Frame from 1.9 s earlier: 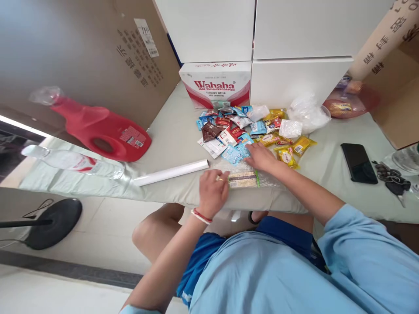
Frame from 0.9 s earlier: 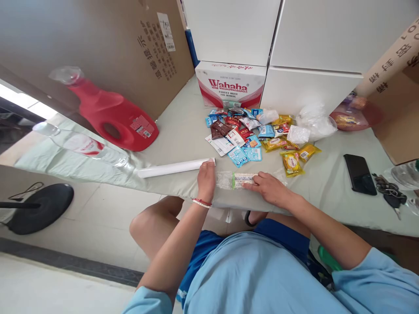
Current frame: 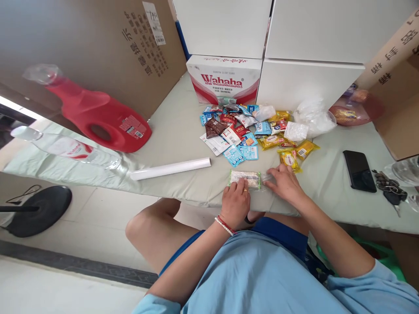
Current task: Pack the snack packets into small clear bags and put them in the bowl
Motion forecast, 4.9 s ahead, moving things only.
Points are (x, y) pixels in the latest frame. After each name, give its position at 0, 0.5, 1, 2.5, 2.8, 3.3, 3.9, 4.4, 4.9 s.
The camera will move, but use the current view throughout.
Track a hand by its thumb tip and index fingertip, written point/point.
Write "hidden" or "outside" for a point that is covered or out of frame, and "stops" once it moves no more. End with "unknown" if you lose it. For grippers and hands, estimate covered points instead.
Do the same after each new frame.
pale snack packet with green ends: (245, 180) (233, 179) (236, 179) (343, 103) (345, 105) (349, 109) stops
clear plastic bag: (250, 179) (233, 179) (235, 180) (345, 102) (346, 104) (349, 109) stops
clear plastic bag: (296, 132) (296, 132) (296, 132) (296, 132) (296, 132) (254, 173) (251, 190) stops
left hand: (247, 191)/(248, 180) (244, 194)/(249, 185) (240, 178)/(234, 174) (236, 182)/(240, 175) (236, 184)/(240, 177) (245, 182)/(243, 180) (250, 198)/(246, 201) (248, 201)/(242, 203) (248, 202)/(244, 183)
right hand: (267, 179)/(268, 174) (243, 171)/(242, 173) (247, 175)/(243, 174) (356, 86)/(358, 95) (330, 110)/(323, 104) (259, 179)/(261, 178) (262, 187)/(260, 187) (260, 188)/(261, 187) (265, 187)/(268, 190)

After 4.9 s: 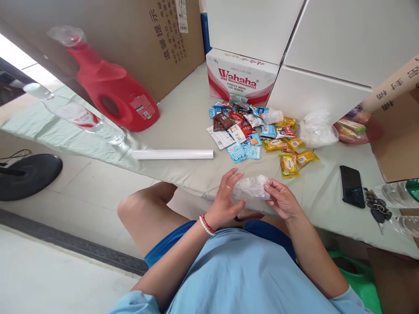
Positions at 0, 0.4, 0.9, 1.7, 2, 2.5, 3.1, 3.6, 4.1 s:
clear plastic bag: (252, 187) (251, 192) (246, 199) (253, 177) (271, 172) (263, 175) (250, 186) (236, 184) (255, 180)
left hand: (245, 197)/(244, 179) (230, 175)/(229, 182) (233, 177)/(231, 182) (231, 172)/(236, 169) (282, 185)/(267, 176) (264, 179)/(262, 182) (220, 181)/(215, 180) (200, 188)/(198, 180) (241, 171)/(237, 171)
right hand: (264, 185)/(266, 189) (270, 182)/(270, 185) (248, 189)/(246, 184) (265, 195)/(255, 191) (255, 203)/(249, 197) (257, 207)/(244, 198) (274, 182)/(270, 174) (231, 188)/(228, 169) (243, 199)/(238, 185)

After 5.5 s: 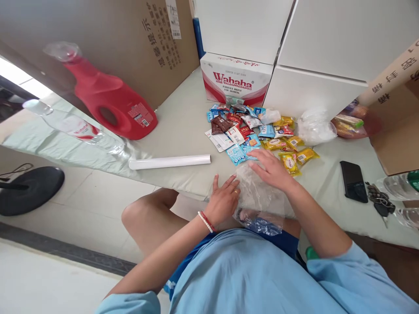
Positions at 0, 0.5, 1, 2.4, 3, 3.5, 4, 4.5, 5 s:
clear plastic bag: (259, 194) (256, 195) (252, 181) (250, 190) stops
brown snack packets: (221, 125) (221, 125) (221, 125) (221, 125) (221, 125) (207, 127) (199, 126) (258, 178) (246, 176)
left hand: (236, 196)/(240, 195) (232, 196)/(237, 189) (218, 190)/(221, 181) (242, 183)/(242, 171) (241, 183)/(241, 170) (241, 183)/(241, 171) (240, 183)/(240, 172) (241, 182)/(240, 168) (236, 184)/(238, 167)
right hand: (248, 165)/(244, 162) (239, 165)/(239, 167) (231, 194)/(229, 189) (229, 134)/(226, 134) unknown

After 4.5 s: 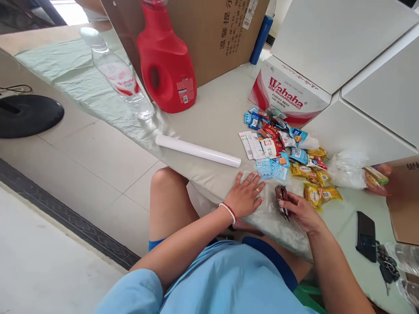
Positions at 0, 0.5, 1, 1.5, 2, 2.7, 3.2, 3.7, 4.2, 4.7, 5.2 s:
clear plastic bag: (275, 214) (275, 214) (275, 214) (265, 211) (269, 202) (272, 197) (267, 196) (277, 203) (287, 204) (285, 204) (275, 194)
brown snack packets: (283, 201) (268, 193) (262, 193) (272, 200) (271, 202) (277, 203) (268, 198) (277, 203) (287, 204) (286, 204) (275, 194)
left hand: (264, 199)/(267, 184) (258, 198)/(264, 181) (249, 196)/(258, 182) (249, 211)/(259, 199) (235, 192)/(237, 194) (264, 200)/(267, 195) (256, 203)/(261, 205) (252, 187)/(250, 179) (270, 206)/(271, 198) (266, 206)/(268, 199) (259, 192)/(256, 181)
right hand: (281, 200)/(277, 194) (273, 204)/(269, 189) (265, 202)/(266, 192) (273, 230)/(274, 206) (296, 223)/(288, 223) (269, 182)/(268, 174) (267, 213)/(261, 209) unknown

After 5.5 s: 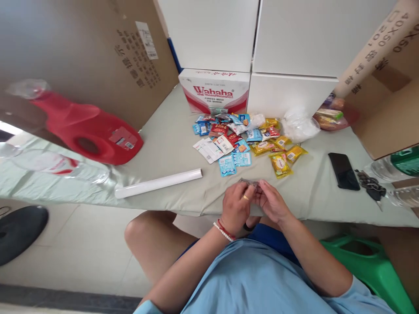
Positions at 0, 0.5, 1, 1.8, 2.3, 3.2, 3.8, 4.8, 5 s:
clear plastic bag: (254, 187) (300, 131) (324, 102) (322, 107) (318, 113) stops
brown snack packets: (254, 187) (299, 132) (324, 102) (322, 107) (318, 113) stops
clear plastic bag: (257, 120) (257, 120) (257, 120) (257, 120) (254, 121) (245, 191) (247, 194) (230, 197) (239, 200)
left hand: (248, 195)/(254, 187) (231, 191)/(235, 183) (231, 190)/(237, 182) (232, 191)/(236, 186) (232, 192)/(236, 188) (244, 192)/(239, 194) (234, 185)/(233, 191) (217, 188)/(219, 189) (227, 192)/(229, 192)

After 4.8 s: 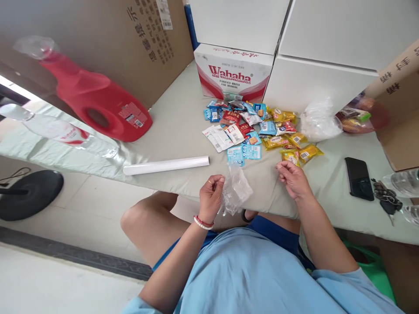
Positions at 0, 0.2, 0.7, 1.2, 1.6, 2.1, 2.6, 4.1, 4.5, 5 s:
clear plastic bag: (236, 188) (244, 193) (252, 181) (250, 184) (250, 189) (255, 185) (254, 187) (259, 187) (252, 193) (256, 191)
left hand: (224, 178)/(225, 180) (234, 184)/(235, 184) (223, 179)/(221, 178) (229, 178)/(227, 180) (231, 169)/(229, 174) (221, 156)/(219, 161) (220, 195)/(220, 188) (224, 190)/(226, 190) (223, 199)/(226, 198) (220, 190)/(227, 185)
right hand: (274, 165)/(275, 166) (251, 169)/(250, 161) (287, 160)/(289, 160) (244, 178)/(238, 180) (267, 181)/(258, 178) (290, 221)/(277, 216) (278, 173)/(276, 170) (293, 171)/(288, 164) (254, 180)/(252, 182) (252, 149)/(250, 149)

